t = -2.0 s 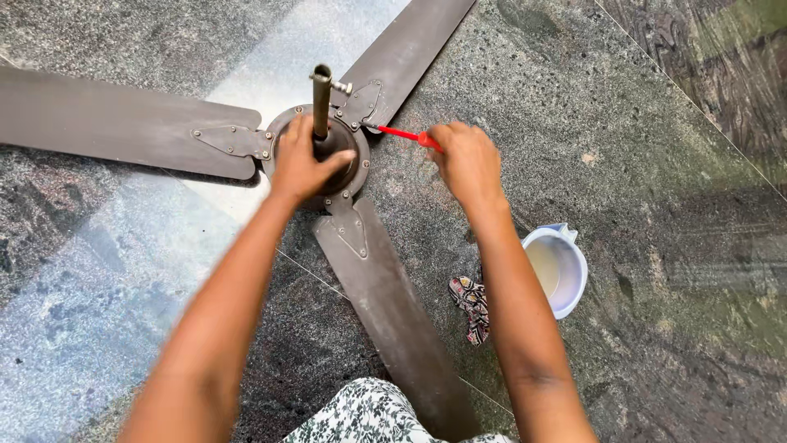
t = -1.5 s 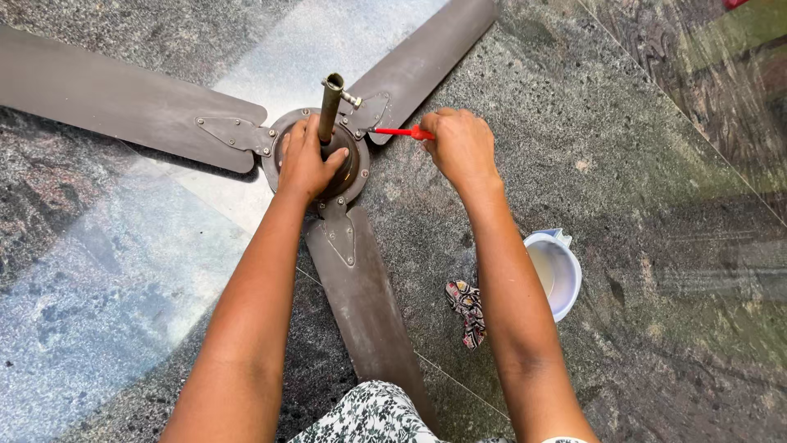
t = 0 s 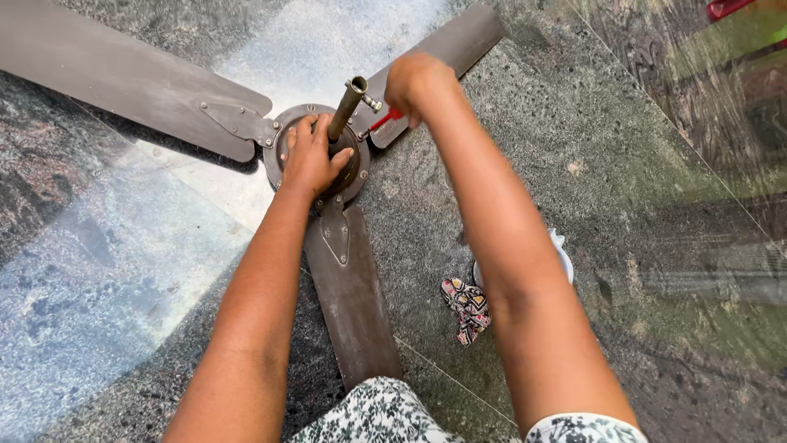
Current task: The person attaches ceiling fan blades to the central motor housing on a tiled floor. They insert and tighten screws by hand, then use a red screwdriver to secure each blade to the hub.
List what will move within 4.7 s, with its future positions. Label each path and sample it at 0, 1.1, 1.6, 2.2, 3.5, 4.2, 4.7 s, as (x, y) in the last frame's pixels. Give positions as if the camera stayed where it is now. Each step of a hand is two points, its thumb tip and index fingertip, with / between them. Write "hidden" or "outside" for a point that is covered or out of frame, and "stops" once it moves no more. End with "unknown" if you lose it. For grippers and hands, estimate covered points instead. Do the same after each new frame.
red screwdriver: (389, 117) (403, 127) (398, 100) (391, 103) (386, 100) (387, 99) (357, 109)
right hand: (399, 112)/(406, 102) (409, 115)/(431, 114) (424, 95)/(412, 96) (424, 98)/(409, 100) (421, 90)/(412, 92) (423, 90)/(410, 90) (375, 77)/(370, 65)

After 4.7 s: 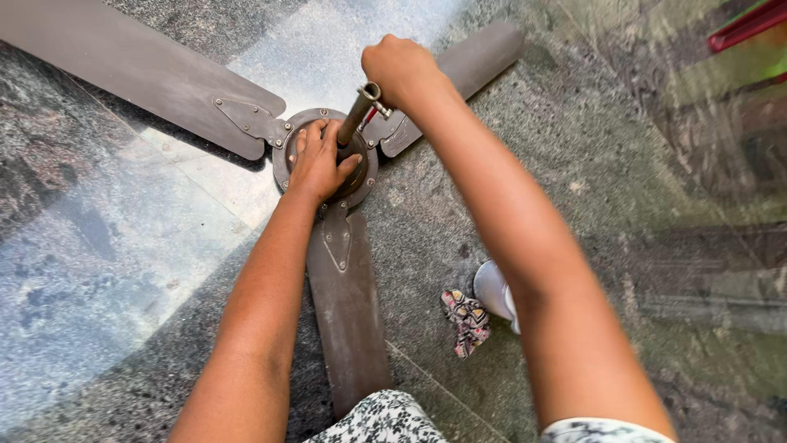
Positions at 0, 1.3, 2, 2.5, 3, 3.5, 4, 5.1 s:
red screwdriver: (370, 114) (403, 121) (404, 117) (402, 119) (387, 111) (405, 136) (416, 132) (385, 133)
right hand: (391, 84)/(387, 72) (435, 121)/(423, 117) (435, 118)/(424, 118) (432, 121)/(421, 114) (405, 99)/(410, 101) (414, 152)/(426, 136) (444, 137)/(439, 132) (415, 125)/(412, 121)

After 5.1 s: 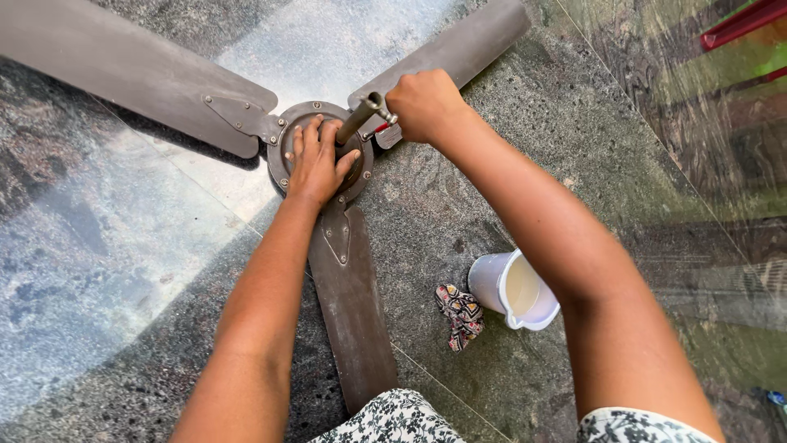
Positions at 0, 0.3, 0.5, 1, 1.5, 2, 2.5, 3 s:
red screwdriver: (384, 127) (413, 135) (416, 145) (407, 120) (402, 115) (390, 117) (383, 135) (403, 205)
left hand: (357, 157)/(340, 124) (357, 157)/(342, 125) (357, 156)/(338, 121) (355, 158)/(334, 124) (356, 158)/(335, 124) (357, 157)/(338, 122) (357, 154)/(336, 122) (352, 152)/(325, 114)
right hand: (414, 119)/(412, 116) (424, 128)/(437, 146) (431, 145)/(440, 160) (426, 130)/(426, 125) (421, 120)/(423, 119) (412, 120)/(412, 116) (392, 144)/(395, 162) (408, 232)/(418, 222)

